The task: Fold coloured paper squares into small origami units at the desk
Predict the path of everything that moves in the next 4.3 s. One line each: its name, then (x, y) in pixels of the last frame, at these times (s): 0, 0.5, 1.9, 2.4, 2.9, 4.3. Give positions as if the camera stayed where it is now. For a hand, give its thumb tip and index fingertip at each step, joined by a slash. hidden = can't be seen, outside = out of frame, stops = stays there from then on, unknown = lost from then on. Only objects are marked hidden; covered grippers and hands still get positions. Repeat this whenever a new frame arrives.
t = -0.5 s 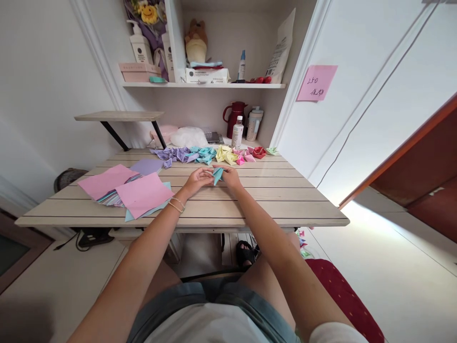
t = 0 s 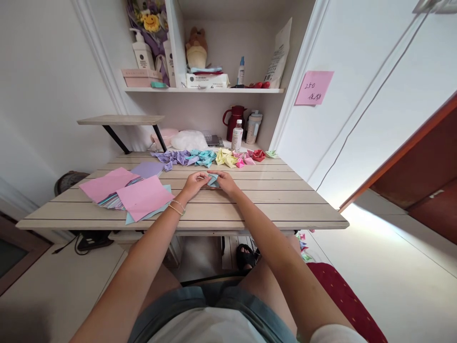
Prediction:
right hand: (213, 179)/(208, 174) (216, 178)/(211, 173) (212, 182)/(212, 184) (211, 182)/(211, 182) (211, 182)/(210, 182) (210, 178)/(212, 187)

